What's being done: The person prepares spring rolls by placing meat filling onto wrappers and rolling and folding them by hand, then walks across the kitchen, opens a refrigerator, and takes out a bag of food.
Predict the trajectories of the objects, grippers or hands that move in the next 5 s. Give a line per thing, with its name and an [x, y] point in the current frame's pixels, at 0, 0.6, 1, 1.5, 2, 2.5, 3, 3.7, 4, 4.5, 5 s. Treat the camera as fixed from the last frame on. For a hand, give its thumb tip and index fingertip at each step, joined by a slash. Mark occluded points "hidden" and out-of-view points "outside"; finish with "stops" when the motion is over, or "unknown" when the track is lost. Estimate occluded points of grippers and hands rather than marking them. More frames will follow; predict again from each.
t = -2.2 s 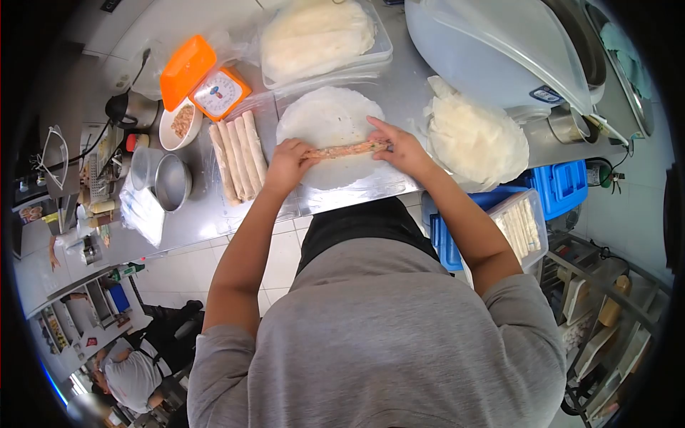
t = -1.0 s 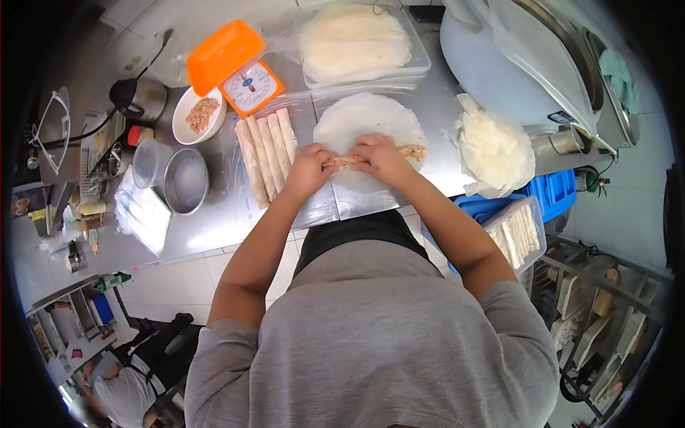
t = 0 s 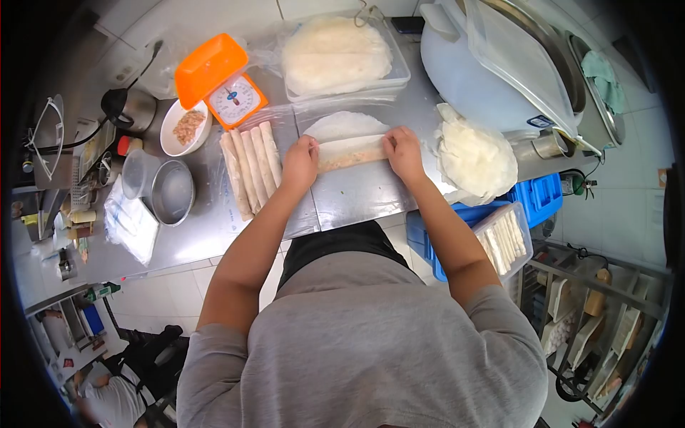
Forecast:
spring roll (wrapper with meat filling): [351, 150] [358, 146] [349, 154] [349, 154] [362, 145] [351, 167] [294, 165] [294, 165] [348, 162] stops
left hand: [318, 149]/[315, 145] [337, 130]/[351, 125] [333, 127]/[352, 123] [332, 122]/[353, 119] [352, 144]/[357, 128] [331, 193]/[323, 179] [226, 241]/[219, 230] [215, 228]/[210, 215] [313, 189]/[314, 169] [312, 187]/[309, 167] [313, 185]/[308, 165]
right hand: [387, 141]/[387, 136] [329, 180]/[330, 166] [308, 195]/[310, 179] [356, 177]/[362, 164] [369, 175]/[365, 161] [389, 178]/[386, 165] [174, 214]/[165, 191] [274, 100]/[261, 124] [310, 183]/[316, 151] [331, 161]/[333, 125] [374, 144]/[382, 114]

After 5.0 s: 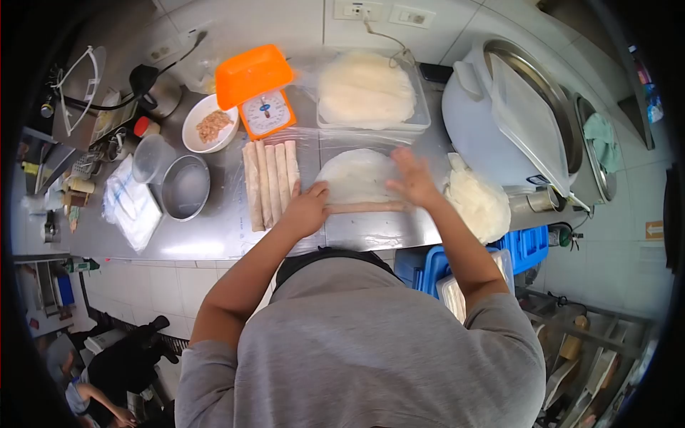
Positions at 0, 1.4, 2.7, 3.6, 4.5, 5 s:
spring roll (wrapper with meat filling): [364, 196] [375, 194] [370, 170] [371, 162] [356, 150] [344, 171]
left hand: [328, 210]/[326, 191] [348, 196]/[352, 191] [355, 173]/[357, 165] [363, 184]/[366, 160] [377, 148]/[356, 158] [371, 178]/[354, 181]
right hand: [389, 182]/[400, 155] [399, 198]/[395, 192] [383, 174]/[383, 168] [379, 178]/[373, 158] [358, 191]/[363, 151] [334, 208]/[343, 171]

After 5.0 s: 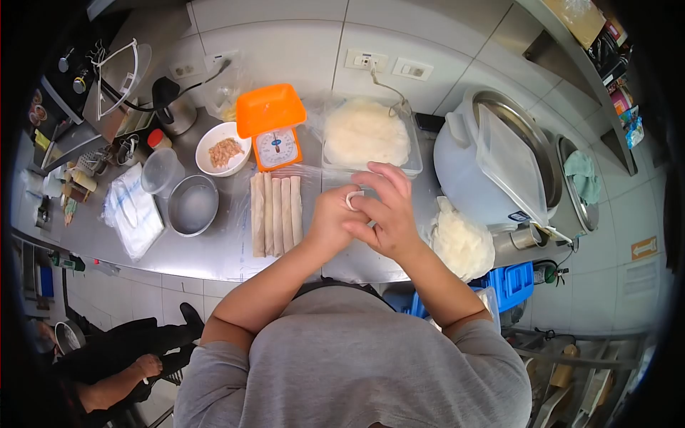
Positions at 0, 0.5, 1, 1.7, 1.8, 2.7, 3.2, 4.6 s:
spring roll (wrapper with meat filling): [352, 201] [356, 228] [351, 227] [350, 224] [350, 226] [335, 190] [350, 206] [357, 222]
left hand: [373, 210]/[358, 212] [371, 252]/[354, 244] [368, 242]/[359, 237] [374, 235]/[355, 236] [376, 238]/[360, 238] [363, 195]/[352, 204] [370, 176]/[365, 178] [386, 233]/[369, 233]
right hand: [344, 229]/[353, 200] [391, 205]/[353, 220] [387, 237]/[360, 219] [370, 262]/[355, 218] [363, 267]/[351, 221] [399, 191]/[374, 192] [349, 224]/[351, 206] [374, 253]/[364, 219]

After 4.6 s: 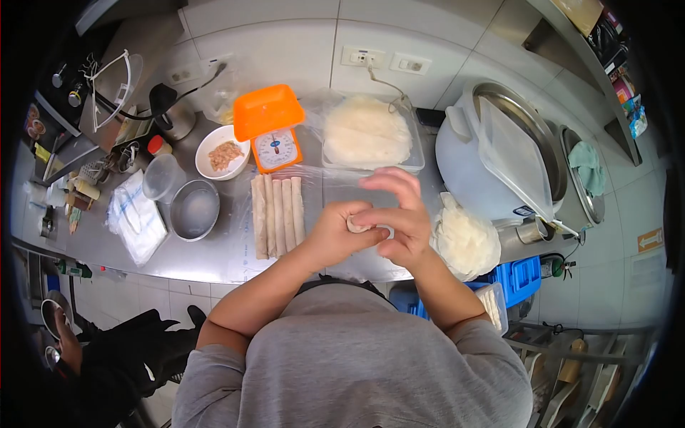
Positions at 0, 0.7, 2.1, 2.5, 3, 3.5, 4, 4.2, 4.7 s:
spring roll (wrapper with meat filling): [355, 224] [356, 228] [269, 208] stops
round white wrapper: hidden hidden hidden [357, 125] [362, 130] [377, 229] [370, 226] [363, 223] [351, 221]
left hand: [384, 234]/[368, 234] [386, 234]/[371, 234] [279, 219]/[268, 195] [292, 232]/[275, 195] [296, 214]/[283, 187] [346, 237]/[344, 205] [346, 243]/[349, 212] [342, 229]/[345, 196] [227, 264]/[220, 242]
right hand: [371, 256]/[361, 220] [357, 263]/[350, 227] [274, 218]/[272, 200] [324, 161]/[334, 149] [369, 142]/[368, 137] [405, 215]/[407, 200] [393, 236]/[392, 227] [376, 228]/[377, 213] [222, 152]/[219, 140]

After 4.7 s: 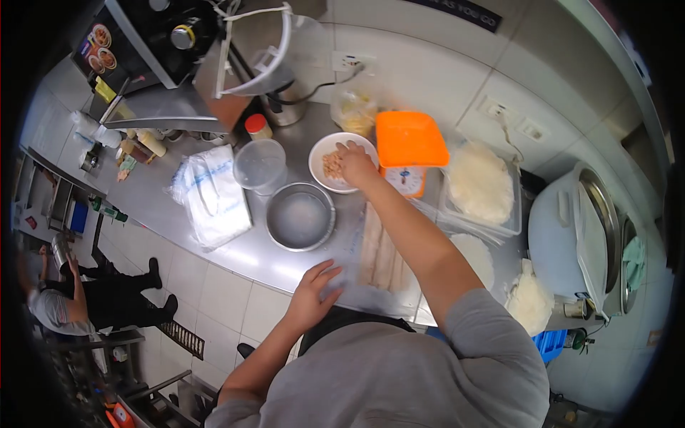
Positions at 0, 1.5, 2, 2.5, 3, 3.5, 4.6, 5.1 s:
portion of meat filling: [335, 165] [393, 122] [412, 140] [412, 140] [412, 138] [411, 140] [478, 211] [459, 283]
left hand: [340, 292]/[340, 269] [285, 285]/[284, 270] [280, 294]/[280, 279] [289, 290]/[291, 274] [294, 286]/[296, 270] unknown
right hand: [345, 163]/[342, 148] [383, 125]/[376, 112] [329, 166]/[330, 161] [336, 146]/[336, 144] [408, 130]/[407, 130] [431, 120]/[427, 116] [473, 218]/[471, 200] [463, 292]/[467, 269]

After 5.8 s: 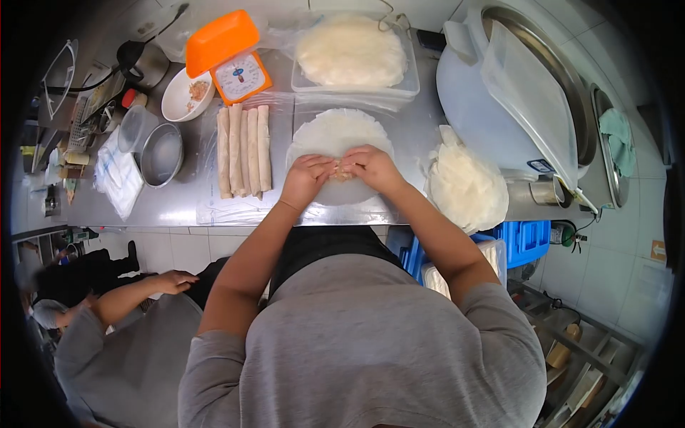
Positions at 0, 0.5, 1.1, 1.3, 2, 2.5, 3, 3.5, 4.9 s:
portion of meat filling: [341, 171] [345, 168] [367, 167] [365, 167] [339, 169] [321, 174] [317, 174] [342, 174] [337, 173]
left hand: [329, 176]/[333, 160] [338, 177]/[341, 161] [366, 174]/[367, 164] [368, 181]/[366, 159] [329, 177]/[333, 166] [312, 181]/[311, 169] [308, 180]/[308, 170] [339, 180]/[340, 167] [380, 175]/[383, 167]
right hand: [348, 172]/[339, 152] [356, 178]/[350, 161] [382, 168]/[383, 151] [376, 164]/[377, 157] [337, 177]/[331, 145] [323, 176]/[314, 155] [322, 176]/[320, 168] [347, 181]/[343, 168] [387, 172]/[382, 147]

